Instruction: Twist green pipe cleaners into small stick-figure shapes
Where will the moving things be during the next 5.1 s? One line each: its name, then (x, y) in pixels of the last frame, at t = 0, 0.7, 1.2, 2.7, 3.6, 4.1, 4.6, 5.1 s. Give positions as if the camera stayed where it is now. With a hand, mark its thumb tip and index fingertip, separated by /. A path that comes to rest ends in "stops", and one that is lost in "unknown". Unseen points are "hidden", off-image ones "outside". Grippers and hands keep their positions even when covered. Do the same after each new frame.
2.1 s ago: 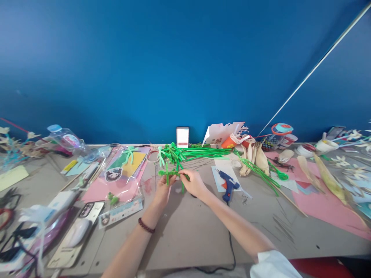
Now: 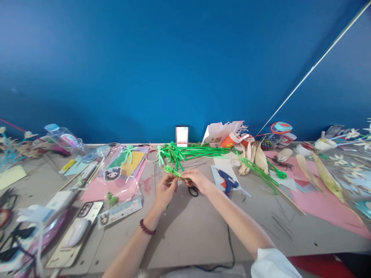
left hand: (179, 178)/(177, 180) (178, 179)/(177, 180) (178, 180)/(178, 181) (180, 181)/(178, 183) (180, 179)/(180, 174) (176, 177)/(175, 177) (179, 178)/(177, 176) (155, 166)/(169, 170)

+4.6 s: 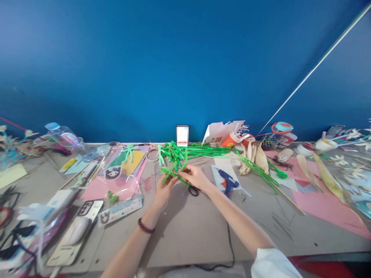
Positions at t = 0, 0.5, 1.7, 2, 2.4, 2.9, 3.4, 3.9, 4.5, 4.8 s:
green pipe cleaner stick figure: (173, 174) (173, 175) (176, 178) (177, 179) (176, 179) (174, 181) (177, 179) stops
left hand: (179, 178)/(177, 175) (155, 166)/(169, 169) (175, 177)/(173, 171) (176, 177)/(173, 173) (176, 177)/(175, 175) (175, 176)/(174, 178) (180, 179)/(177, 178) (178, 181)/(177, 178) (179, 182)/(180, 180) (180, 181)/(182, 181)

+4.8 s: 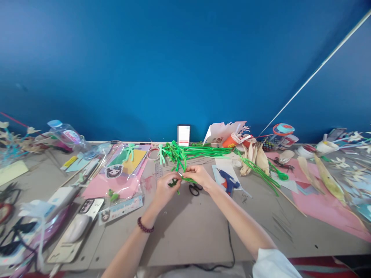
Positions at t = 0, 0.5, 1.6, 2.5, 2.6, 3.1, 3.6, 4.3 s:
green pipe cleaner stick figure: (180, 179) (181, 178) (179, 181) (179, 182) (180, 183) (180, 182) (181, 186) (182, 187)
right hand: (182, 175)/(184, 175) (182, 174)/(185, 175) (184, 176)/(179, 177) (184, 177)/(181, 180) (184, 177)/(181, 181) (185, 176)/(182, 177) (184, 177)/(185, 179) (189, 179)/(187, 180)

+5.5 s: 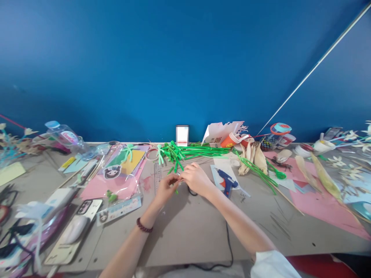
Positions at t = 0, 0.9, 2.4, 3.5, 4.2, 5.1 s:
green pipe cleaner stick figure: (177, 185) (180, 184) (179, 178) (184, 181) (179, 173) (174, 174)
left hand: (182, 181)/(182, 181) (182, 184)/(184, 186) (178, 178)/(177, 182) (184, 182)/(183, 184) (169, 176)/(174, 172) (179, 176)/(178, 175)
right hand: (182, 177)/(181, 180) (183, 181)/(183, 181) (188, 175)/(183, 176) (186, 181)/(186, 184) (186, 169)/(184, 169) (179, 172)/(182, 174)

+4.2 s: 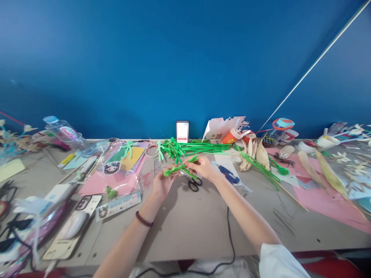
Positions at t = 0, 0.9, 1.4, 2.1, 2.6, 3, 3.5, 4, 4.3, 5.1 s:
green pipe cleaner stick figure: (179, 168) (174, 170) (176, 165) (176, 165) (179, 167) (183, 184) (182, 192) (178, 187) (176, 182) (178, 185)
left hand: (169, 171)/(174, 168) (179, 172)/(178, 171) (179, 172)/(175, 170) (174, 174)/(177, 171) (174, 174)/(173, 169) (173, 168)/(178, 171) (188, 186)/(187, 190) (182, 179)/(183, 184) (178, 174)/(180, 178) (182, 177)/(185, 181)
right hand: (186, 164)/(184, 165) (179, 167)/(181, 170) (180, 165)/(184, 168) (179, 166)/(183, 170) (184, 167)/(188, 169) (187, 179)/(187, 179) (184, 173)/(181, 171) (187, 173)/(183, 172) (186, 173)/(184, 175) (183, 174)/(182, 178)

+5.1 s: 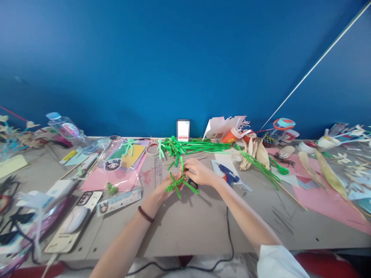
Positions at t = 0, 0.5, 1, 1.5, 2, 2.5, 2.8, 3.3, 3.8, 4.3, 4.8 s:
green pipe cleaner stick figure: (179, 182) (178, 166) (177, 169) (177, 172) (178, 173) (176, 170) (177, 170) (176, 171) (172, 167) (173, 168) (174, 169)
left hand: (183, 175)/(185, 178) (167, 163)/(179, 166) (181, 173)/(179, 172) (182, 174)/(181, 175) (184, 175)/(183, 173) (181, 171)/(180, 168) (182, 172)/(180, 169) (182, 174)/(179, 171) (176, 167)/(175, 168) (178, 169)/(177, 168) (178, 171)/(177, 169)
right hand: (184, 172)/(182, 176) (187, 163)/(181, 166) (185, 168)/(182, 171) (184, 169)/(181, 173) (185, 168)/(189, 169) (184, 166)/(186, 166) (185, 165)/(187, 165) (185, 166)/(186, 166) (185, 167)/(180, 158) (180, 167)/(181, 168) (180, 167)/(182, 172)

